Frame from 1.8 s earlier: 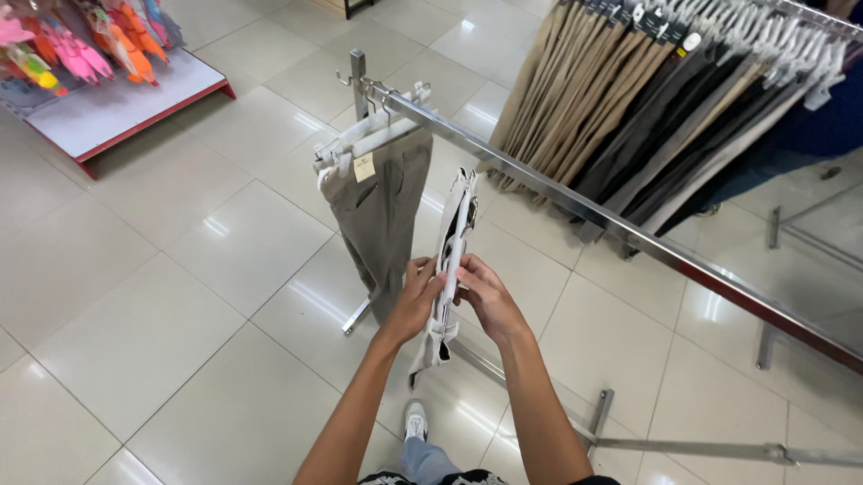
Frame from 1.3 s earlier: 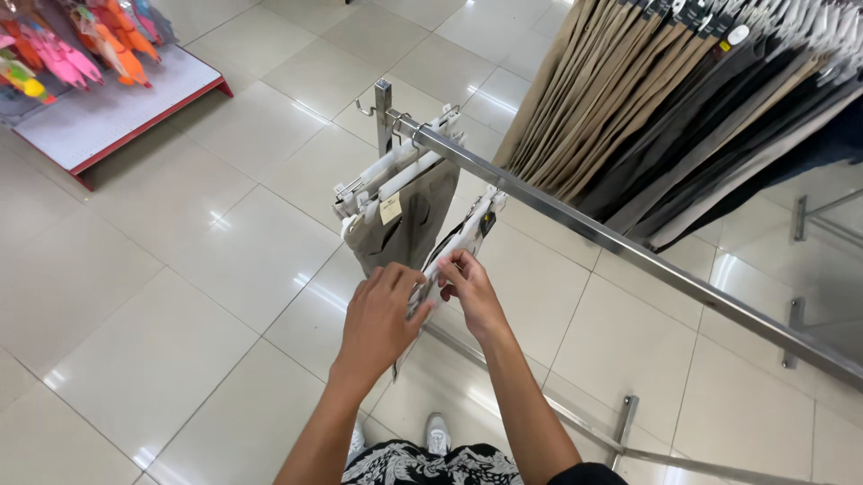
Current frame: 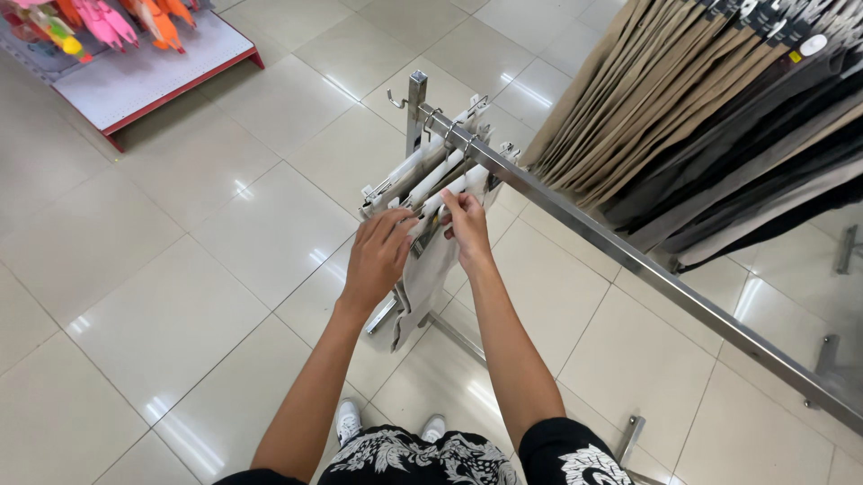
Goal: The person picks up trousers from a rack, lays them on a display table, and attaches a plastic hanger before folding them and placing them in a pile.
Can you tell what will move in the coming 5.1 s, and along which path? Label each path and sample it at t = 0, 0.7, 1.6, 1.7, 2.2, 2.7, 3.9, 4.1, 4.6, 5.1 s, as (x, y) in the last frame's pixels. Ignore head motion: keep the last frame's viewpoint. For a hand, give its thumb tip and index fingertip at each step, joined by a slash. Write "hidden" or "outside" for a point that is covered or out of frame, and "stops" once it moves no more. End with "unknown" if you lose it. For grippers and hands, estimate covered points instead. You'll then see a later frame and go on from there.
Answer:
beige trousers on a clip hanger: (434, 247) (420, 247) (418, 228) (425, 234) (410, 233) (404, 229) (429, 238) (421, 234) (428, 232) (432, 236)
left hand: (411, 235)/(419, 219) (410, 313)/(403, 296) (416, 293)/(411, 301) (419, 299)/(414, 308) (408, 296)/(410, 305) (410, 297)/(408, 307) (397, 285)/(418, 256) (394, 282)/(417, 257) (395, 280)/(414, 255) (410, 283)/(424, 262)
right hand: (443, 192)/(448, 202) (440, 343)/(436, 341) (447, 273)/(448, 274) (457, 251)/(472, 240) (442, 279)/(443, 286) (412, 291)/(418, 288) (410, 283)/(425, 268) (403, 302)/(408, 305) (404, 279)/(417, 264) (411, 291)/(424, 276)

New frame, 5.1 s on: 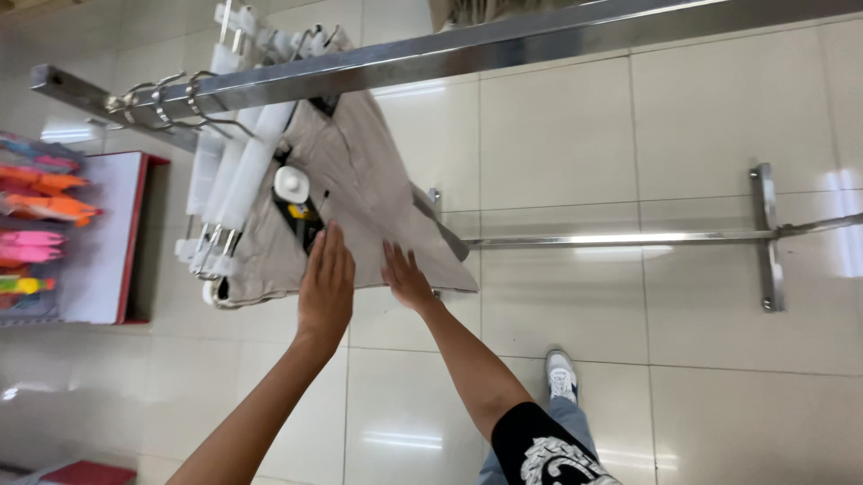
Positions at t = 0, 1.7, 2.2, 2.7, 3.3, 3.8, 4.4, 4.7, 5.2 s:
right hand: (388, 268)/(388, 242) outside unknown

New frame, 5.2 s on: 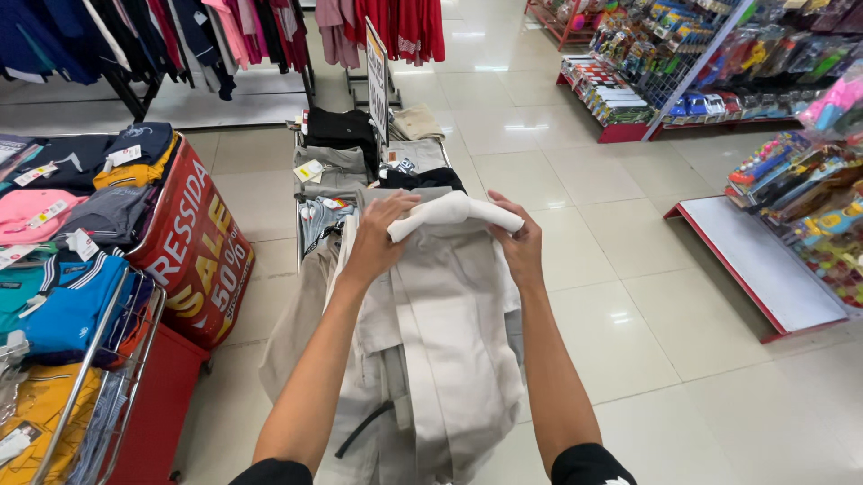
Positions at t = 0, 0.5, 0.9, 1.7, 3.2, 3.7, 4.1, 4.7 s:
cream trousers with black tags: (452, 303) (470, 328) (542, 411) outside (13, 261) outside outside outside
left hand: (414, 229)/(420, 209) (460, 279)/(470, 264) outside outside outside outside outside outside
right hand: (480, 224)/(490, 202) (491, 283)/(504, 249) (494, 370)/(500, 335) outside/(300, 478) (98, 263)/(88, 242) (21, 148)/(1, 123) outside outside

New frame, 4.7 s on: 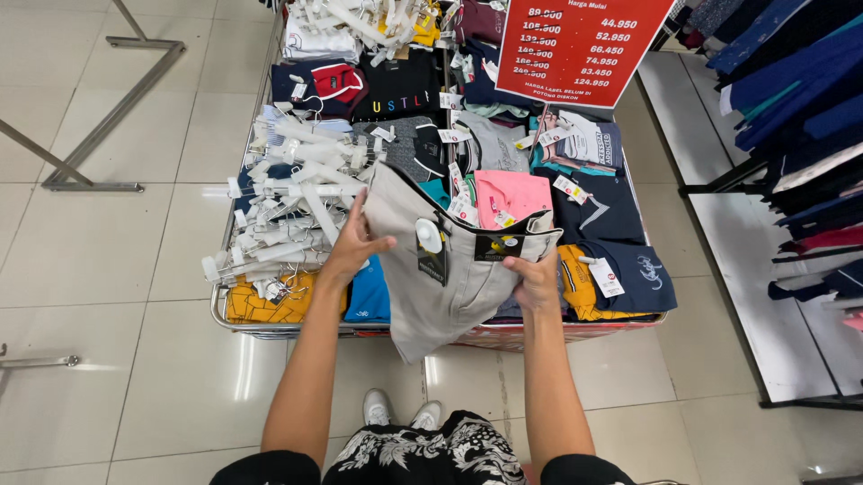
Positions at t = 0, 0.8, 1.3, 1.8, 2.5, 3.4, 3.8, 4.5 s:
cream trousers with black tags: (445, 276) (437, 282) (464, 215) (471, 287) (458, 253) (457, 240) stops
left hand: (391, 244)/(354, 192) (358, 244)/(345, 218) (406, 167)/(389, 154) (395, 252)/(379, 225) (412, 194)/(402, 196) (411, 172)/(402, 175) (427, 188)/(401, 167) (436, 214)/(423, 195)
right hand: (501, 259)/(540, 211) (525, 271)/(556, 246) (532, 185)/(549, 177) (547, 279)/(564, 258) (495, 188)/(503, 187) (488, 158)/(498, 157) (489, 171)/(512, 159) (461, 202)/(466, 183)

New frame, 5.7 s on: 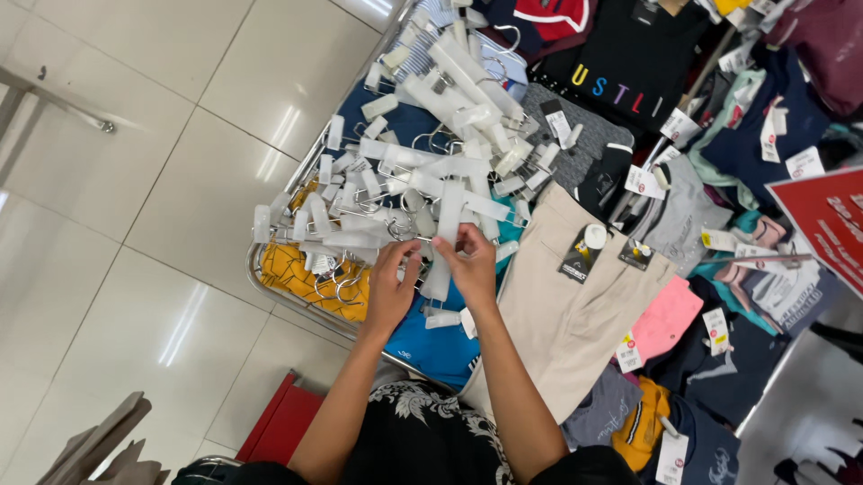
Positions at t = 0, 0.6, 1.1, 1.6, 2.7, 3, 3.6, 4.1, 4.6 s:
white plastic clip hanger: (445, 240) (624, 313) (641, 293) (637, 272) (645, 231) (654, 222) stops
left hand: (414, 253)/(419, 243) (562, 299)/(560, 281) (600, 270)/(596, 269) (588, 235)/(587, 234) (557, 207)/(549, 185) (563, 212)/(555, 204) (573, 205)/(566, 198) (560, 205)/(557, 201) (563, 205)/(562, 201)
right hand: (433, 237)/(445, 234) (647, 308)/(649, 307) (660, 291)/(659, 290) (611, 240)/(618, 224) (600, 190)/(603, 188) (608, 195)/(602, 186) (597, 197)/(594, 182) (600, 191)/(600, 178) (597, 191)/(596, 187)

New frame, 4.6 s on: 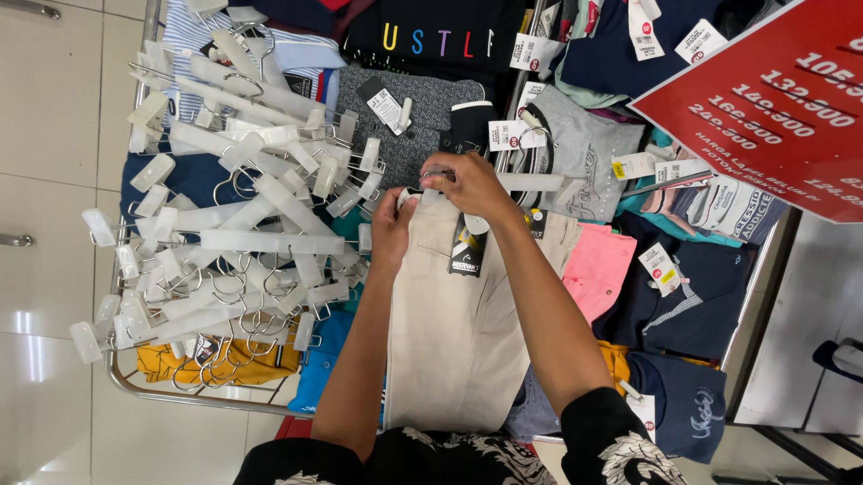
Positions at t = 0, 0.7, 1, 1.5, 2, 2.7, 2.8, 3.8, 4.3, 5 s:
white plastic clip hanger: (507, 182) (502, 186) (499, 192) (495, 192) (493, 187) (492, 183) (490, 183) (508, 188) (504, 193) (503, 197)
left hand: (412, 199)/(411, 194) (411, 196)/(409, 186) (411, 196)/(408, 187) (408, 194)/(405, 184) (401, 198)/(397, 183) (535, 228)/(542, 220) (548, 227)/(549, 210) (560, 247)/(559, 230) (568, 239)/(557, 231) (561, 237)/(562, 228)
right hand: (421, 182)/(421, 175) (412, 180)/(413, 174) (416, 183)/(413, 179) (414, 184)/(410, 168) (429, 173)/(425, 150) (578, 194)/(579, 187) (566, 190)/(570, 181) (571, 206)/(569, 191) (567, 206)/(566, 201) (573, 204)/(571, 202)

